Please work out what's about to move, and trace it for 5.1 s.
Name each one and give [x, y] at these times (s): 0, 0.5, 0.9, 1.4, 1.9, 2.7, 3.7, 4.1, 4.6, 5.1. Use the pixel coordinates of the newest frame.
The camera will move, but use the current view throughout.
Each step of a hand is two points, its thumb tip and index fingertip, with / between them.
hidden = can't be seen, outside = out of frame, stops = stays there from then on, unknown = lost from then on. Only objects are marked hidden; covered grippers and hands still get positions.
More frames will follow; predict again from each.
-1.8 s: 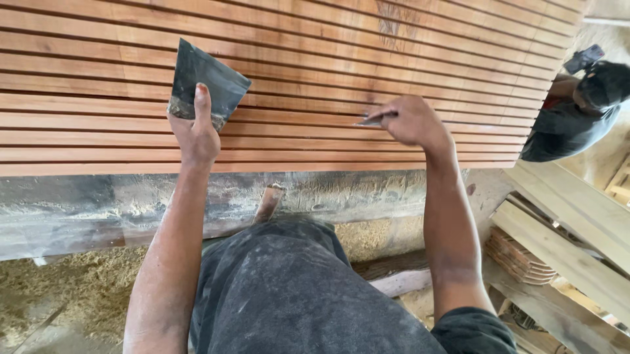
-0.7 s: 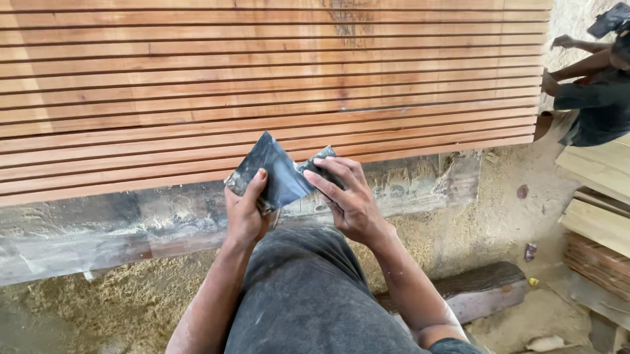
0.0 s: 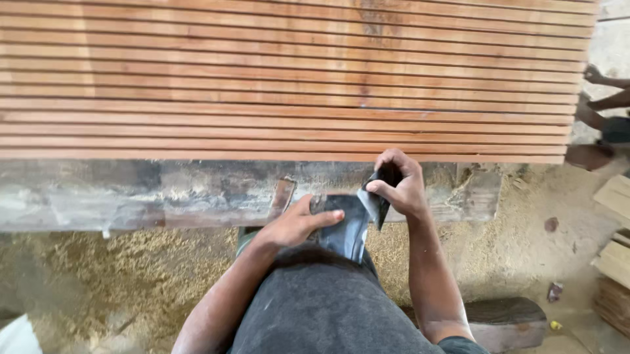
wide metal putty scraper: [340, 224] [320, 183] [325, 170] [268, 68] [269, 85] [275, 82] [267, 43] outside outside outside
smaller dark metal putty scraper: [377, 195] [371, 174] [367, 165] [376, 133] [394, 90] [396, 104] [403, 86] [406, 84] [420, 84] [411, 85]
left hand: [339, 218]/[350, 212] [320, 180]/[319, 175] [331, 163]/[330, 156] [259, 64]/[262, 55] [264, 84]/[268, 83] [270, 85]/[274, 90] [262, 44]/[269, 47] outside stops
right hand: [368, 183]/[380, 171] [379, 183]/[360, 172] [380, 177]/[357, 163] [377, 136]/[374, 122] [411, 89]/[409, 88] [407, 109]/[408, 111] [421, 83]/[423, 82] [426, 76]/[426, 77] [431, 87]/[432, 87] [418, 71]/[416, 76]

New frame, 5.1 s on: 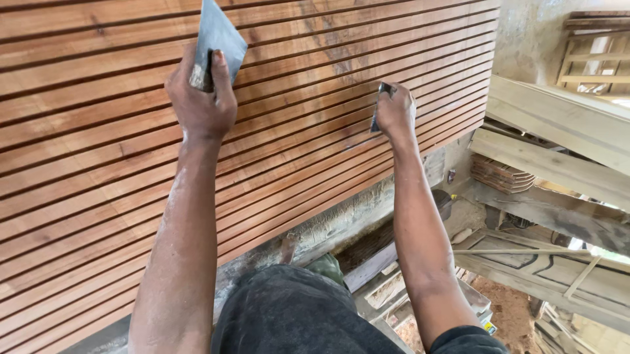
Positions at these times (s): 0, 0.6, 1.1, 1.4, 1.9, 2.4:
smaller dark metal putty scraper: [380, 106] [400, 100] [387, 112] [397, 118] [387, 122] [378, 128]
right hand: [386, 94]/[380, 93] [402, 95]/[397, 83] [390, 110]/[382, 107] [403, 126]/[394, 111] [396, 132]/[386, 114] [388, 139]/[381, 120]

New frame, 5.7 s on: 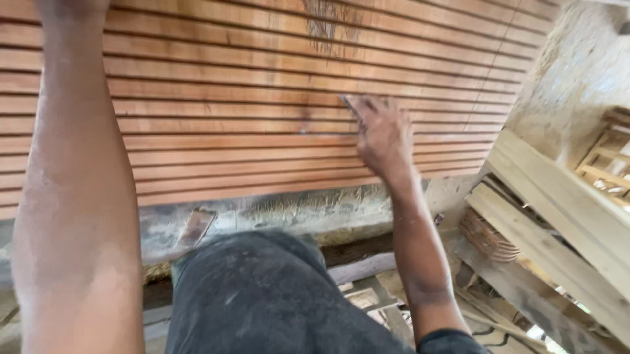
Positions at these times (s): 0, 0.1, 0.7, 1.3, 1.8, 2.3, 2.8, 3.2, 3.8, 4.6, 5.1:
wide metal putty scraper: hidden hidden [279, 241] [304, 260] [301, 269] [220, 253] outside outside [192, 339] [91, 73] [90, 77]
smaller dark metal putty scraper: [351, 109] [372, 119] [358, 255] [376, 258] [376, 257] [315, 294] outside outside [238, 352] [314, 191] [319, 166]
right hand: [362, 115]/[352, 95] [374, 125]/[363, 101] [346, 278]/[345, 270] [390, 247]/[389, 241] [382, 254]/[378, 237] [310, 288]/[323, 276] [278, 348]/[304, 341] outside [222, 344]/[259, 337] [319, 207]/[314, 185] [322, 183]/[311, 159]

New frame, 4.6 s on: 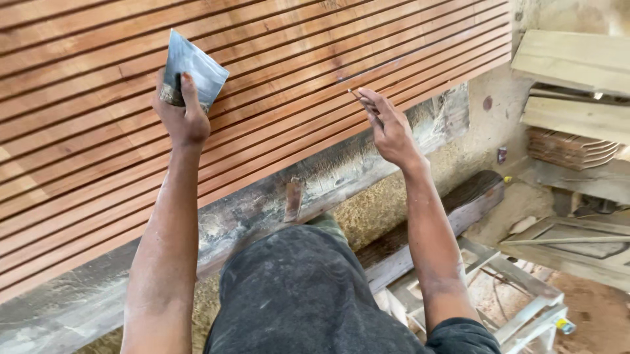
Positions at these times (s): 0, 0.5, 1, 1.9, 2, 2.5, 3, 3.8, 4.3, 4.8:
smaller dark metal putty scraper: [362, 100] [357, 90] [358, 88] [359, 87] [359, 87] [352, 80] [358, 86] stops
left hand: [183, 72]/[187, 65] [189, 75]/[197, 77] [191, 75]/[198, 78] [193, 76]/[198, 78] [194, 76]/[197, 76] [192, 76]/[197, 75] [197, 78]/[198, 78] [199, 77]/[199, 75] stops
right hand: [372, 112]/[361, 95] [366, 103]/[349, 86] [368, 100]/[350, 83] [369, 100]/[351, 85] [368, 99]/[350, 86] [379, 80]/[349, 83] [372, 86]/[351, 81] stops

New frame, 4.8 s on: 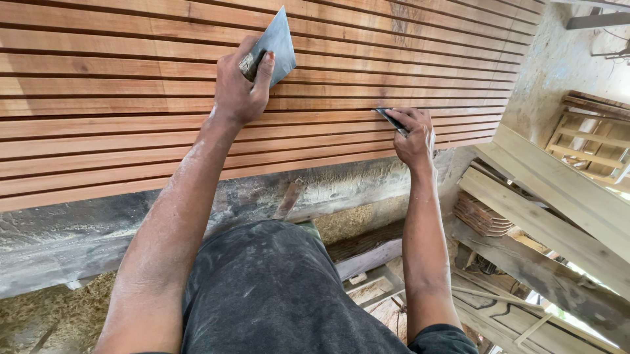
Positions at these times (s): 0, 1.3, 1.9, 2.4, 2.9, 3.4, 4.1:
wide metal putty scraper: [271, 52] [262, 49] [330, 176] [290, 166] [256, 112] [271, 124] [268, 125]
smaller dark metal putty scraper: [392, 120] [400, 101] [377, 189] [430, 151] [423, 109] [413, 111] [400, 109]
left hand: [272, 54]/[269, 48] [262, 51]/[268, 51] [332, 172]/[337, 168] [292, 168]/[290, 167] [258, 109]/[258, 110] [274, 119]/[273, 121] [270, 120]/[269, 127]
right hand: [402, 125]/[387, 112] [416, 108]/[395, 95] [373, 210]/[371, 192] [426, 150]/[414, 143] [436, 112]/[416, 102] [432, 109]/[410, 106] [421, 103]/[400, 102]

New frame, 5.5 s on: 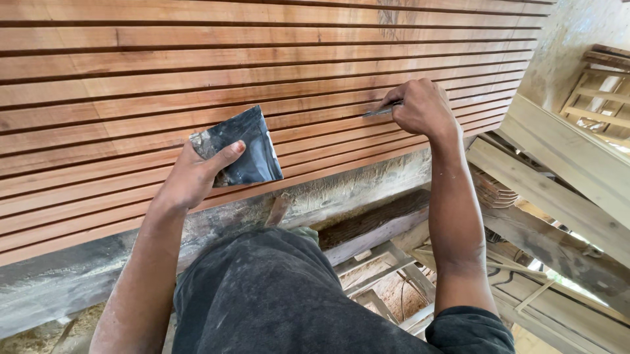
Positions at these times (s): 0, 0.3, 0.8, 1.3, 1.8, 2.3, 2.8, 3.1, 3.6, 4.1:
wide metal putty scraper: [239, 148] [241, 151] [238, 149] [264, 173] [319, 262] [316, 262] [255, 87] outside outside outside
smaller dark metal putty scraper: [382, 109] [377, 111] [412, 120] [400, 156] [385, 202] [366, 263] [341, 208] [353, 161] [354, 151] [353, 144]
left hand: [241, 147]/[242, 143] [243, 147]/[242, 147] [239, 146]/[237, 140] [263, 180]/[267, 168] [322, 270]/[325, 256] [317, 271]/[333, 243] [258, 87]/[258, 84] outside outside outside
right hand: [410, 109]/[380, 103] [402, 105]/[378, 106] [420, 124]/[412, 116] [364, 197]/[358, 178] [354, 272]/[349, 261] [365, 277]/[352, 262] [348, 215]/[344, 200] [374, 162]/[369, 149] [376, 148]/[368, 137] [377, 143]/[372, 136]

